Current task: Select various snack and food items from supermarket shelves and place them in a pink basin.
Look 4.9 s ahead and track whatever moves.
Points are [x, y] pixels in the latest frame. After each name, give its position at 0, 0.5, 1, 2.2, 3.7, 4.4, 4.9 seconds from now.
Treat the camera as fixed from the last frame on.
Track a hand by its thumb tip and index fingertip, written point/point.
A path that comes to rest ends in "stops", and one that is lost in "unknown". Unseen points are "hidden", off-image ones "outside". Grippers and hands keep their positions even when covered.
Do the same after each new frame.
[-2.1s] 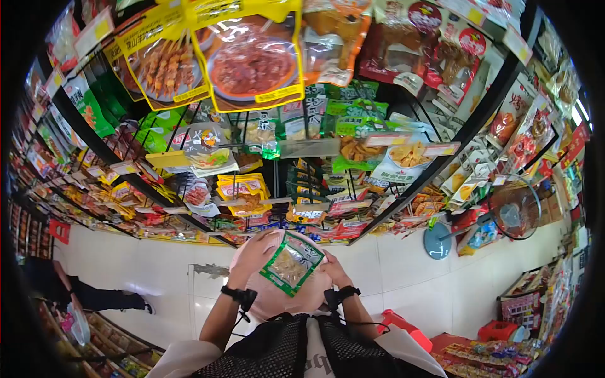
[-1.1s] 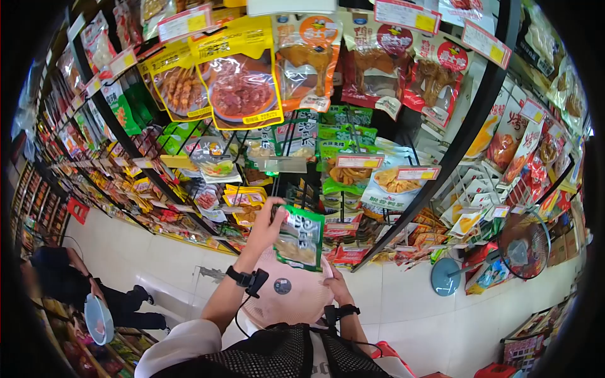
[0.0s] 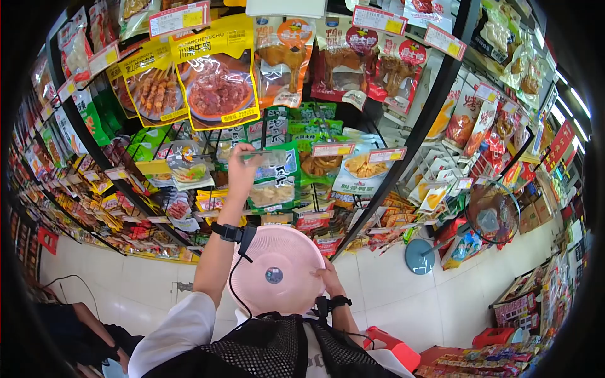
pink plastic basin: [277, 271] [276, 270] [282, 269] [283, 272] [249, 285] [240, 278] [232, 272]
green-edged clear snack pouch: [272, 178] [271, 176] [276, 148] [266, 148] stops
dark green and orange snack bag: [277, 218] [277, 218] [277, 218] [277, 218] [279, 226] [295, 241] [228, 268]
left hand: [261, 156]/[254, 153] [261, 157]/[258, 152] [262, 127]/[259, 128] [243, 259]/[242, 251] [218, 304]/[208, 288] [211, 299]/[204, 284] [204, 294]/[197, 278]
right hand: [317, 274]/[315, 255] [317, 272]/[315, 254] [323, 273]/[322, 254] [322, 275]/[318, 259] [291, 226]/[292, 221] [315, 239]/[316, 237] [247, 258]/[248, 256]

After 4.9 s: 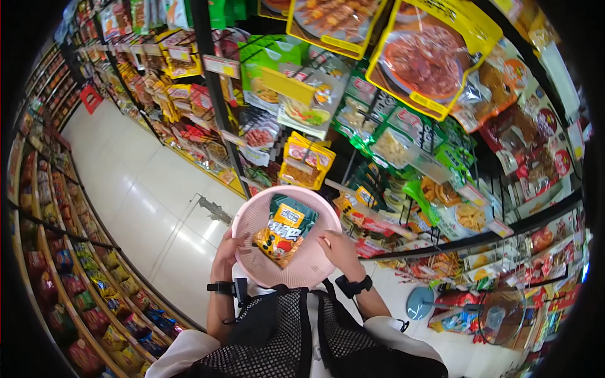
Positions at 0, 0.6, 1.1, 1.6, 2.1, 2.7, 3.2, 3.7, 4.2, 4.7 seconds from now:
pink plastic basin: [286, 237] [249, 230] [223, 230] [204, 226] [161, 187] [146, 178] [133, 175] [119, 157] [121, 165] [112, 153]
dark green and orange snack bag: [285, 231] [240, 226] [212, 225] [193, 220] [153, 180] [138, 170] [126, 166] [110, 150] [117, 158] [111, 146]
left hand: [243, 245]/[244, 222] [208, 243]/[208, 220] [187, 239]/[187, 219] [172, 236]/[171, 219] [137, 206]/[133, 193] [124, 196]/[122, 188] [113, 190]/[113, 184] [103, 166]/[106, 161] [101, 172]/[103, 167] [93, 160]/[94, 155]
right hand: [322, 240]/[324, 237] [294, 223]/[291, 212] [266, 227]/[264, 216] [241, 215]/[239, 209] [189, 167]/[188, 165] [170, 159]/[168, 157] [154, 156]/[154, 155] [134, 139]/[139, 141] [173, 118]/[181, 116] [183, 103]/[193, 101]

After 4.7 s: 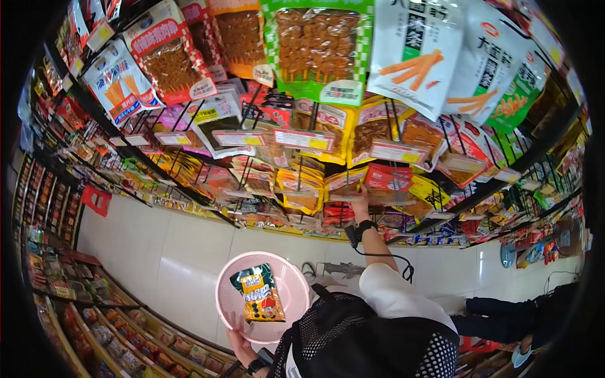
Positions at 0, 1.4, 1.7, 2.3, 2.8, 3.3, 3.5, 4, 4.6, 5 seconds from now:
pink plastic basin: [263, 298] [234, 262] [218, 258] [180, 262] [168, 268] [153, 264] [143, 258] [135, 239] [129, 231] [113, 225]
dark green and orange snack bag: [258, 293] [230, 259] [214, 256] [168, 271] [160, 279] [147, 278] [138, 272] [128, 251] [122, 240] [108, 235]
yellow-edged snack pouch: [345, 185] [345, 217] [308, 239] [182, 261] [168, 267] [152, 262] [143, 255] [135, 236] [130, 228] [112, 223]
left hand: [240, 325]/[226, 314] [199, 271]/[195, 259] [182, 265]/[182, 256] [157, 278]/[153, 266] [153, 285]/[151, 276] [141, 283]/[138, 277] [135, 279]/[133, 275] [123, 257]/[121, 253] [118, 248]/[117, 243] [104, 240]/[103, 234]
right hand: [351, 192]/[358, 184] [358, 220]/[360, 216] [324, 235]/[324, 232] [195, 232]/[198, 227] [182, 244]/[182, 241] [159, 237]/[160, 237] [146, 230]/[148, 231] [144, 215]/[145, 216] [138, 209]/[140, 210] [122, 206]/[123, 206]

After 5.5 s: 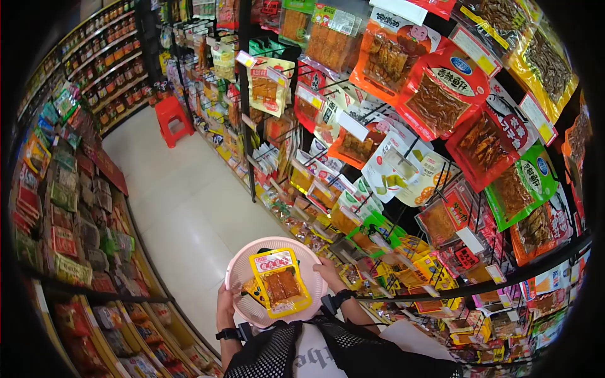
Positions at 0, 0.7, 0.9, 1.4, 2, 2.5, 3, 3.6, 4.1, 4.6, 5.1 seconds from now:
pink plastic basin: [276, 283] [244, 216] [250, 210] [252, 202] [231, 168] [219, 154] [211, 149] [209, 144] [207, 145] [205, 143] [198, 142]
dark green and orange snack bag: [253, 288] [225, 220] [230, 212] [233, 201] [216, 161] [206, 148] [198, 145] [196, 140] [194, 143] hidden hidden
yellow-edged snack pouch: [280, 283] [249, 215] [254, 209] [256, 203] [234, 170] [222, 156] [213, 149] [211, 145] [209, 146] [197, 161] hidden
red spicy snack pouch: [308, 106] [308, 106] [308, 106] [308, 106] [308, 106] [308, 106] [311, 101] [301, 113] [279, 122] [209, 144] [203, 143]
left hand: [239, 290]/[236, 276] [207, 221]/[206, 213] [214, 210]/[214, 203] [220, 197]/[219, 191] [209, 155]/[212, 151] [199, 140]/[205, 138] [191, 138]/[195, 136] [190, 134]/[195, 131] [190, 136]/[195, 134] [188, 136]/[194, 132] [183, 140]/[189, 135]
right hand: [314, 268]/[311, 264] [279, 203]/[278, 203] [285, 200]/[286, 201] [288, 197]/[288, 198] [260, 176]/[262, 179] [290, 117]/[301, 117] [297, 101]/[307, 104] [293, 113]/[301, 114] [271, 116]/[276, 115] [216, 133]/[219, 134] [230, 129]/[230, 131]

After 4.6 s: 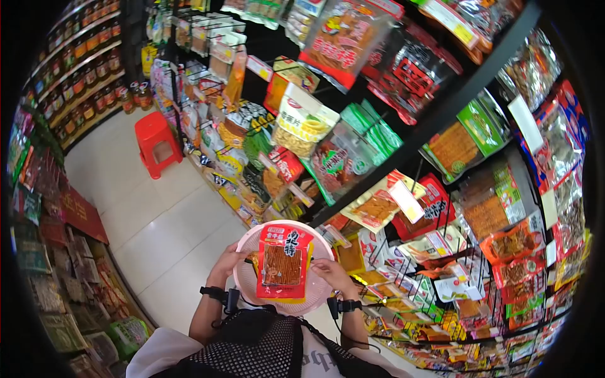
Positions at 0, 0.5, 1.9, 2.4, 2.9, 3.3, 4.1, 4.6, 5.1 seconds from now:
pink plastic basin: [284, 267] [271, 267] [200, 199] [192, 190] [195, 173] [182, 147] [185, 142] [179, 145] [161, 145]
red spicy snack pouch: [283, 262] [270, 260] [199, 194] [191, 184] [197, 170] [184, 144] [187, 139] [181, 142] [164, 143]
left hand: [249, 253]/[252, 242] [237, 255]/[241, 244] [169, 183]/[171, 179] [161, 175]/[163, 171] [177, 149]/[181, 147] [174, 125]/[180, 123] [178, 122]/[183, 121] [174, 121]/[182, 117] [150, 126]/[155, 124]
right hand: [315, 270]/[313, 265] [330, 259]/[323, 255] [238, 203]/[236, 199] [227, 192]/[226, 189] [225, 189]/[227, 184] [204, 167]/[208, 162] [203, 156]/[212, 153] [198, 166]/[205, 162] [182, 160]/[186, 153]

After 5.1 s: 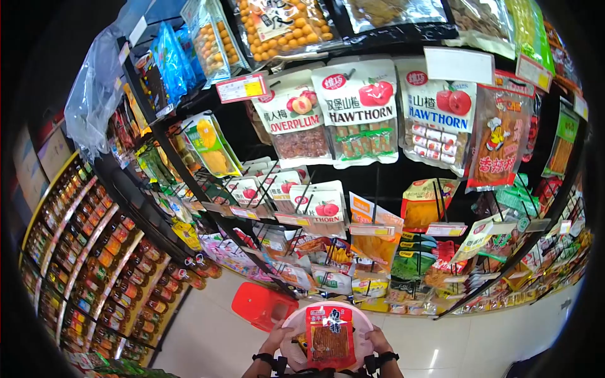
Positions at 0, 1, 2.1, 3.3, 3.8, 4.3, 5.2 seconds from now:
pink plastic basin: [326, 339] [335, 332] [296, 309] [327, 309] [324, 311] [325, 310] [317, 307]
red spicy snack pouch: [330, 336] [339, 328] [299, 307] [330, 308] [326, 309] [327, 308] [339, 285]
white Loverplum pouch: [294, 120] [294, 120] [294, 120] [294, 120] [289, 125] [271, 143] [295, 297]
left hand: [293, 329]/[293, 323] [308, 311]/[310, 305] [281, 287]/[285, 281] [278, 152]/[266, 139] [274, 149]/[277, 147] [247, 166]/[254, 163] [286, 289]/[291, 283]
right hand: [366, 337]/[361, 327] [374, 338]/[376, 324] [320, 324]/[329, 311] [358, 323]/[360, 317] [353, 323]/[359, 316] [353, 328]/[360, 315] [344, 319]/[349, 309]

